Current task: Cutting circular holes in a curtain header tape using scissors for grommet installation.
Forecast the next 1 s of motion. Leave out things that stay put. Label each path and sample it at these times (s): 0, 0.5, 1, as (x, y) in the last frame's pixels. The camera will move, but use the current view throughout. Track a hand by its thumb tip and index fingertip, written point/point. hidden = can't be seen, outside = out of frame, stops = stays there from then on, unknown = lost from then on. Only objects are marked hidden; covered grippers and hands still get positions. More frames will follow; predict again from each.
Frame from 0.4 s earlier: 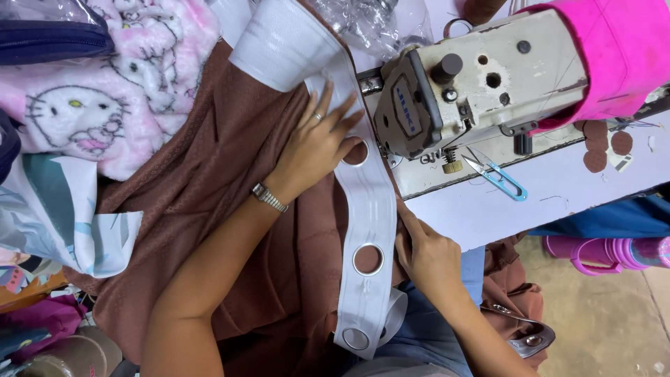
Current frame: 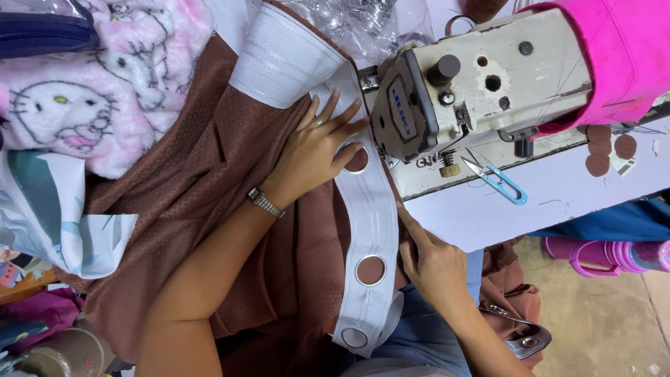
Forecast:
left hand: (365, 145)/(371, 121) (364, 158)/(371, 152) (362, 166)/(369, 147)

